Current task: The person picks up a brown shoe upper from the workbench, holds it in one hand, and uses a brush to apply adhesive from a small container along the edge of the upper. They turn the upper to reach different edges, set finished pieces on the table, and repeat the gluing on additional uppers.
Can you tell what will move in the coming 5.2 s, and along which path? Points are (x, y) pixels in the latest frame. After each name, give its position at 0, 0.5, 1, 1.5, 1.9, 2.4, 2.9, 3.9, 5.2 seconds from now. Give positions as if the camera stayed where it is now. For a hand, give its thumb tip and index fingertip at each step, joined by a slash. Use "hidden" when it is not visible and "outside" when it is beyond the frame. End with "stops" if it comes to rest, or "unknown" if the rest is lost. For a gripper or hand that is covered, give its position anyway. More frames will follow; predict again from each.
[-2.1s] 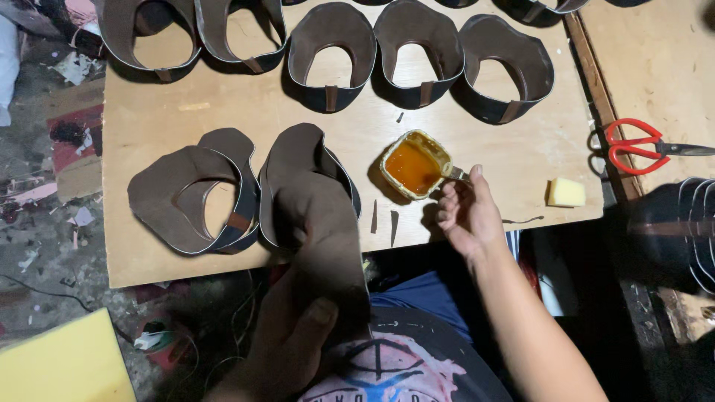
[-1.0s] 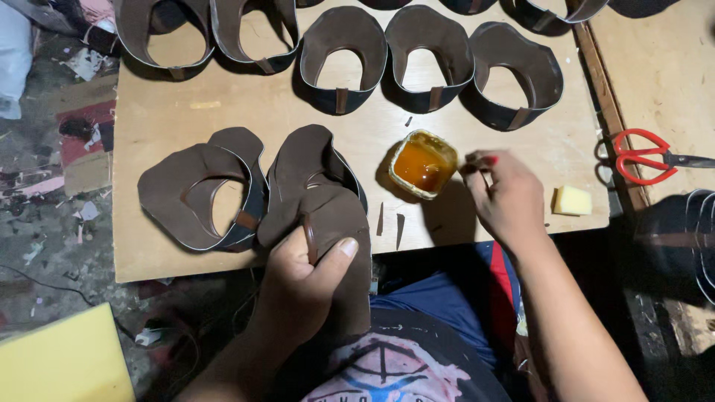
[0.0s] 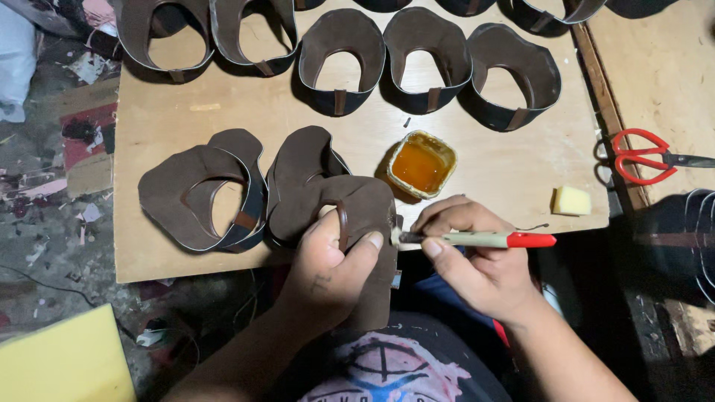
brown shoe upper: (349, 232) (342, 224) (357, 224) (365, 229) (367, 239) (356, 211) (362, 195) (396, 180) (384, 205)
glue brush with red-tipped cream handle: (474, 239) (473, 237) (471, 255) (469, 257) (477, 239) (442, 160) (504, 207) (487, 242) (522, 257)
left hand: (375, 240)/(382, 211) (378, 248)/(378, 214) (370, 238)/(377, 195) (378, 242)/(383, 192) (382, 256)/(398, 204) (364, 278)/(358, 186) (375, 237)/(369, 184) (412, 253)/(412, 193) (384, 251)/(399, 196)
right hand: (431, 250)/(434, 239) (431, 239)/(433, 228) (432, 257)/(435, 248) (425, 258)/(432, 248) (433, 240)/(440, 226) (427, 167)/(440, 150) (465, 213)/(465, 200) (442, 260)/(486, 222) (485, 253)/(480, 241)

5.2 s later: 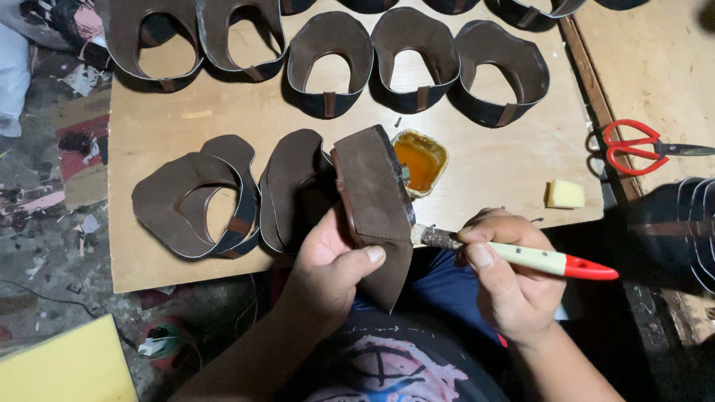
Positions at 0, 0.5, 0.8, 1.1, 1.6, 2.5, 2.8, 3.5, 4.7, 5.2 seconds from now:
brown shoe upper: (374, 207) (363, 214) (358, 234) (352, 241) (367, 245) (374, 234) (386, 243) (363, 239) (333, 207) (371, 236)
glue brush with red-tipped cream handle: (514, 254) (503, 214) (431, 159) (460, 167) (495, 221) (502, 223) (500, 199) (480, 233) (485, 253) (473, 232)
left hand: (375, 253)/(390, 197) (360, 242)/(377, 206) (365, 246)/(367, 202) (356, 226)/(362, 195) (378, 218)/(391, 203) (378, 231)/(369, 172) (397, 244)/(391, 188) (378, 252)/(363, 188) (354, 218)/(323, 183) (392, 262)/(406, 232)
right hand: (477, 251)/(471, 239) (469, 210)/(471, 193) (418, 166)/(430, 157) (442, 173)/(446, 165) (462, 218)/(459, 206) (461, 224)/(459, 217) (458, 200)/(461, 189) (456, 237)/(453, 226) (445, 257)/(460, 223) (456, 245)/(470, 207)

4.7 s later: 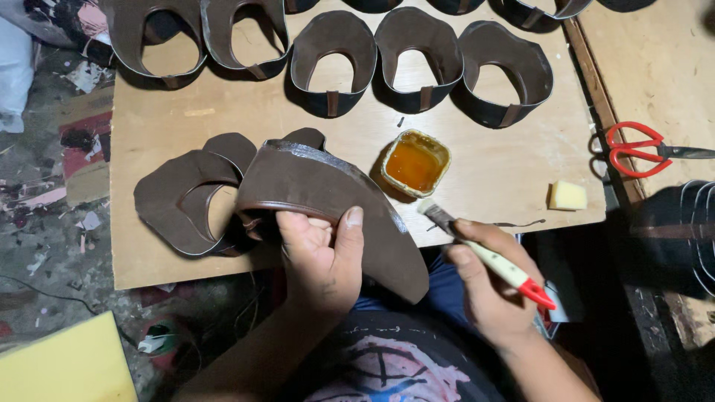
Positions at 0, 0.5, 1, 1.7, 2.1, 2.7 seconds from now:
brown shoe upper: (335, 207) (373, 236) (373, 242) (360, 233) (337, 222) (364, 234)
glue brush with red-tipped cream handle: (487, 255) (476, 233) (509, 252) (505, 254) (433, 165) (495, 212)
left hand: (356, 217)/(325, 182) (394, 262)/(408, 233) (381, 239)/(396, 230) (371, 224)/(381, 207) (361, 240)/(367, 201) (363, 249)/(384, 220)
right hand: (447, 258)/(463, 224) (458, 246)/(473, 208) (472, 246)/(467, 233) (470, 243)/(464, 233) (418, 171)/(428, 161) (465, 220)/(462, 206)

